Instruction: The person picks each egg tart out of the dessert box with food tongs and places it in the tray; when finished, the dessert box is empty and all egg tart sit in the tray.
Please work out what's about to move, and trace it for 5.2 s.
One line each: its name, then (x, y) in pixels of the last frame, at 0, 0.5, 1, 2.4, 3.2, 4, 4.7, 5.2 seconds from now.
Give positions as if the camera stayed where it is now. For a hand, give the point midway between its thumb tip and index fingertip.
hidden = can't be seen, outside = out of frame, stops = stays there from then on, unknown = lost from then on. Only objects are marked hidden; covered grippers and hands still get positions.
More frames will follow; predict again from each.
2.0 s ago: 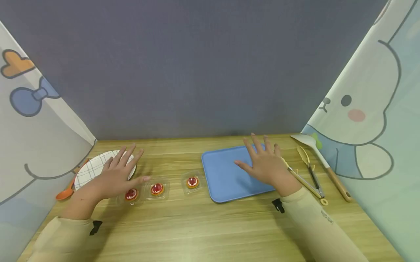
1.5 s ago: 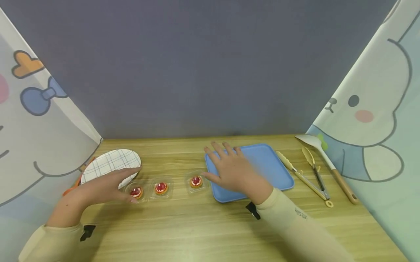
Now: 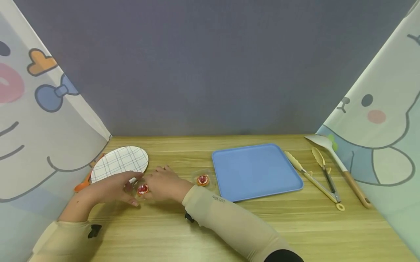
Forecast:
right hand: (137, 193) (137, 193) (139, 195) (137, 192) (137, 197) (138, 195) (142, 195) (144, 202)

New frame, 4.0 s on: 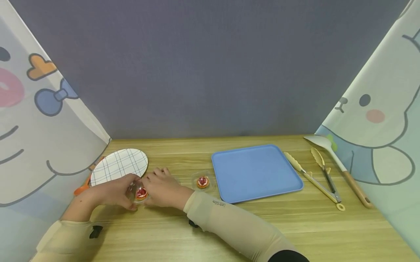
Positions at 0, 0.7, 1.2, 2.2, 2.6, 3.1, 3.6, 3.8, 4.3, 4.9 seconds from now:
clear plastic dome lid: (141, 192) (143, 191) (145, 199) (136, 234) (133, 227) stops
left hand: (133, 200) (132, 200) (133, 199) (132, 199) (133, 199) (133, 199) (133, 197) (134, 194) (150, 188) (159, 190)
right hand: (137, 198) (142, 197) (143, 205) (131, 228) (127, 224) (126, 218) (143, 206) (149, 199) (159, 184) (164, 189)

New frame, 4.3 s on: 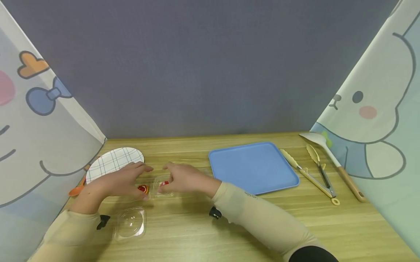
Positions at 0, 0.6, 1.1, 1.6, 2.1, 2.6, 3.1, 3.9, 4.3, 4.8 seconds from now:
clear plastic dome lid: (165, 186) (165, 186) (166, 185) (166, 185) (166, 185) (166, 185) (166, 185) (167, 183) (169, 185) (171, 205)
left hand: (147, 187) (156, 189) (158, 191) stops
right hand: (156, 183) (162, 188) (164, 195) (166, 194) (164, 193) (164, 192) (164, 191) (163, 185) (162, 189) (156, 211)

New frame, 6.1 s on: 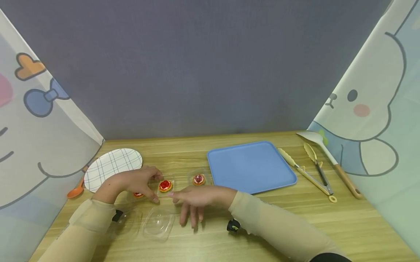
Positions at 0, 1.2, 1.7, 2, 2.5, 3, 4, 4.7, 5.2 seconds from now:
left hand: (157, 193) (178, 177) (190, 180) (192, 182) (193, 185) stops
right hand: (167, 203) (197, 170) (198, 176) (198, 178) stops

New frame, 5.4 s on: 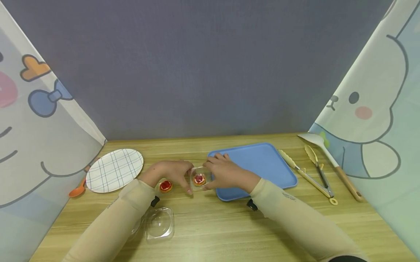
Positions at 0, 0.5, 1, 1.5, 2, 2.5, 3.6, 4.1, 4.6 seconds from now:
clear plastic dome lid: (201, 178) (204, 188) (202, 204) (197, 216) (189, 206) stops
left hand: (190, 188) (192, 186) (192, 186) (191, 186) (192, 185) (192, 185) (138, 190) (133, 195) (130, 199)
right hand: (202, 181) (205, 193) (196, 213) (198, 212) (200, 209) (206, 206) (252, 158) (286, 150) (314, 154)

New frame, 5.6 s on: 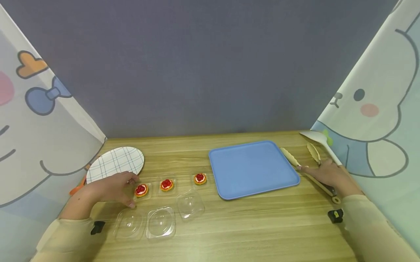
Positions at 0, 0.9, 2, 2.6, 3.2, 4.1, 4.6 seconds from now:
yellow food tongs: (315, 172) (315, 165) (298, 155) (260, 158) (213, 162) (181, 173) (169, 180)
right hand: (318, 166) (319, 163) (298, 148) (257, 155) (208, 166) (174, 181) (162, 187)

